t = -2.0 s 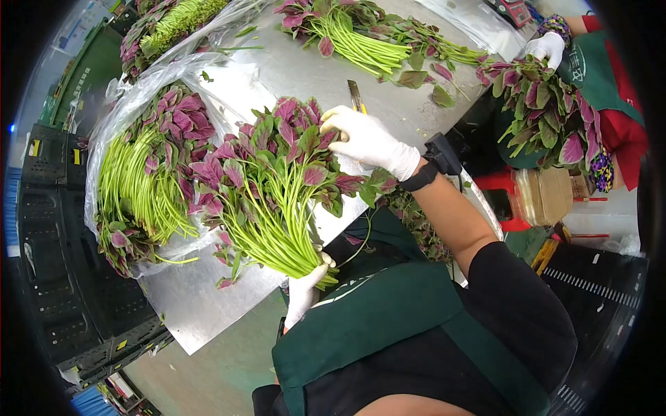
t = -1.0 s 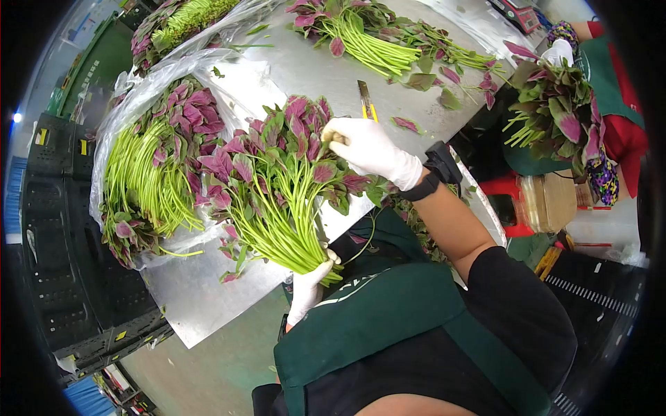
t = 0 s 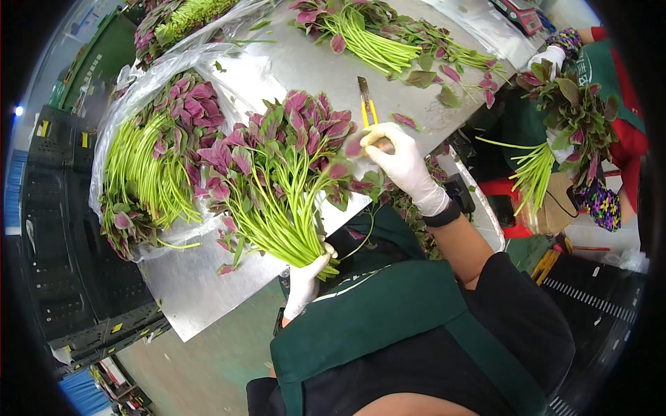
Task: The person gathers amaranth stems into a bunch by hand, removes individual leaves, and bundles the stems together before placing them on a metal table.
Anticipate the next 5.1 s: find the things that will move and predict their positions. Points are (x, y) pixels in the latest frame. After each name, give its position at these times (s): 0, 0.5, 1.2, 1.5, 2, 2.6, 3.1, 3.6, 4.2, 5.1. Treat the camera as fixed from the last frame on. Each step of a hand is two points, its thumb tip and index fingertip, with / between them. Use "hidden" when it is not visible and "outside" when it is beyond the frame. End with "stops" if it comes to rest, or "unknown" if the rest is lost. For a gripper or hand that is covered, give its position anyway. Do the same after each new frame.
bunch of purple-green amaranth: (283, 182) (278, 195) (275, 199) (271, 200) (271, 200) (263, 197) (269, 193) (268, 195) (221, 158) (280, 181)
left hand: (328, 257)/(322, 239) (335, 253)/(325, 241) (339, 268)/(339, 244) (338, 263)/(337, 246) (336, 261)/(333, 250) (335, 258)/(328, 248) (336, 258)/(328, 250) (328, 260)/(323, 250) (223, 248)/(220, 240) (252, 259)/(248, 246)
right hand: (367, 150)/(369, 142) (305, 229)/(301, 215) (321, 217)/(311, 219) (315, 207)/(319, 195) (319, 161)/(310, 142) (282, 251)/(251, 227) (301, 237)/(279, 208) (306, 235)/(284, 205) (345, 210)/(331, 182) (347, 222)/(325, 211)

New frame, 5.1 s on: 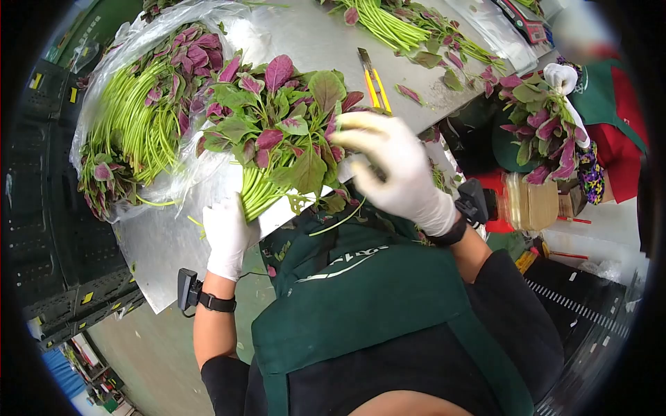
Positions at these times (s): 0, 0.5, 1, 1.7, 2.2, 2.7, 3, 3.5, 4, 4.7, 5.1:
bunch of purple-green amaranth: (279, 135) (284, 134) (265, 148) (258, 152) (276, 139) (270, 139) (268, 138) (278, 136) (271, 138) (267, 137) (271, 129)
left hand: (240, 216)/(237, 201) (239, 209)/(236, 197) (240, 202)/(236, 199) (236, 205)/(235, 199) (238, 207)/(233, 203) (239, 209)/(235, 203) (238, 210)/(233, 199) (241, 217)/(236, 203) (251, 223)/(239, 202) (251, 222)/(243, 200) (257, 226)/(261, 203)
right hand: (363, 162)/(345, 144) (392, 123)/(390, 117) (278, 222)/(282, 190) (316, 182)/(321, 175) (363, 198)/(364, 183) (263, 191)/(272, 182) (270, 179)/(274, 175) (416, 167)/(414, 162) (301, 191)/(303, 179) (296, 186)/(292, 174) (292, 177)/(284, 149)

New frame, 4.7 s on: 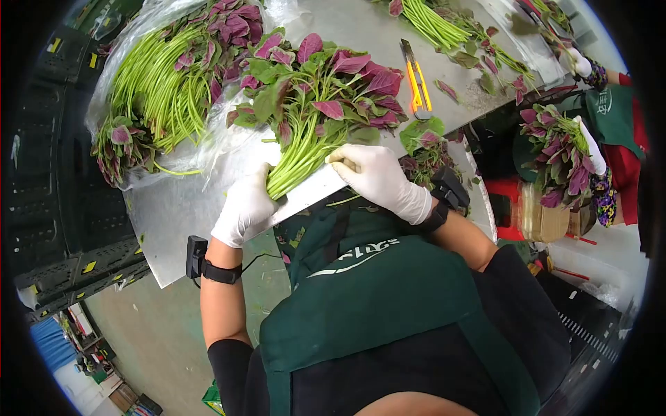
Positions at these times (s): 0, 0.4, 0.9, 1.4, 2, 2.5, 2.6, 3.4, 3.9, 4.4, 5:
bunch of purple-green amaranth: (310, 112) (315, 105) (311, 102) (319, 106) (309, 111) (315, 111) (319, 109) (337, 102) (336, 102) (322, 108) (321, 109)
thin leafy amaranth sprig: hidden hidden hidden hidden (370, 109) (483, 159) (487, 162) hidden hidden hidden hidden
thin leafy amaranth sprig: hidden hidden hidden hidden hidden hidden hidden hidden (402, 117) (453, 115) hidden
left hand: (281, 198)/(274, 175) (288, 203)/(293, 180) (307, 198)/(291, 176) (309, 201)/(292, 175) (301, 200)/(291, 179) (298, 200)/(294, 182) (301, 200)/(293, 179) (299, 198)/(294, 177) (305, 198)/(294, 175) (303, 200)/(292, 176) (297, 201)/(290, 180)
right hand: (337, 165)/(334, 152) (334, 155)/(328, 126) (319, 154)/(318, 135) (337, 167)/(341, 162) (380, 105)/(370, 110) (494, 160)/(493, 160) (486, 166)/(490, 161) (420, 141)/(424, 122) (419, 122)/(415, 115) (517, 108)/(508, 102) (472, 159)/(471, 156)

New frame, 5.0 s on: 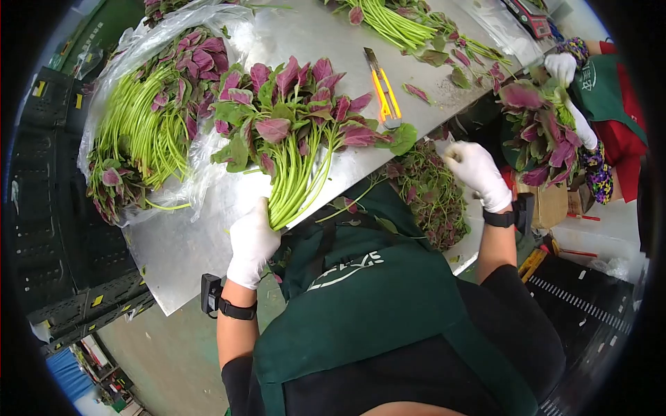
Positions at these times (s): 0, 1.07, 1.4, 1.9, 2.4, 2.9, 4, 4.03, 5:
bunch of purple-green amaranth: (289, 133) (283, 143) (280, 144) (290, 143) (283, 142) (284, 145) (297, 145) (297, 145) (292, 147)
green-leaved amaranth sprig: hidden hidden hidden hidden hidden (292, 152) (463, 155) (457, 163) hidden
left hand: (278, 225)/(268, 206) (256, 219)/(254, 208) stops
right hand: (449, 160)/(448, 157) (362, 123)/(371, 117) (292, 146)/(267, 120) (363, 161)/(352, 111) (283, 165)/(269, 139) (297, 152)/(298, 144) (479, 140)/(480, 132) (469, 140)/(468, 128) (374, 87)/(375, 79)

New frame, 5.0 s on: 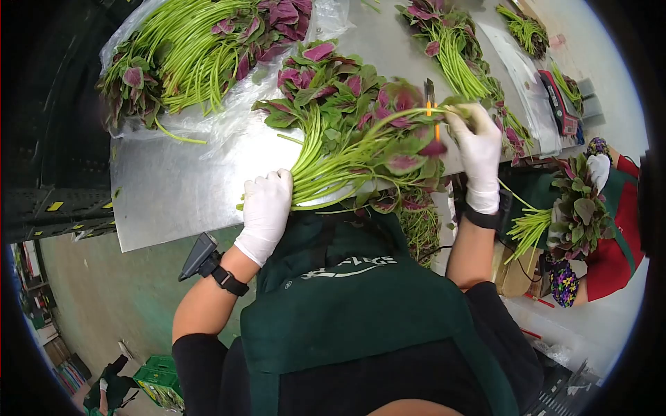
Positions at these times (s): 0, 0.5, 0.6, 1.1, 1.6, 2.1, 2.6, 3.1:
thin leafy amaranth sprig: (425, 112) (473, 211) hidden hidden hidden hidden hidden hidden
thin leafy amaranth sprig: hidden hidden hidden hidden hidden (350, 134) (423, 108) (466, 207)
right hand: (448, 118)/(451, 112) (478, 175)/(482, 154) (412, 165)/(410, 139) (456, 130)/(457, 129) (441, 172)/(441, 161) (346, 143)/(354, 131) (440, 108)/(440, 108) (487, 201)/(491, 191)

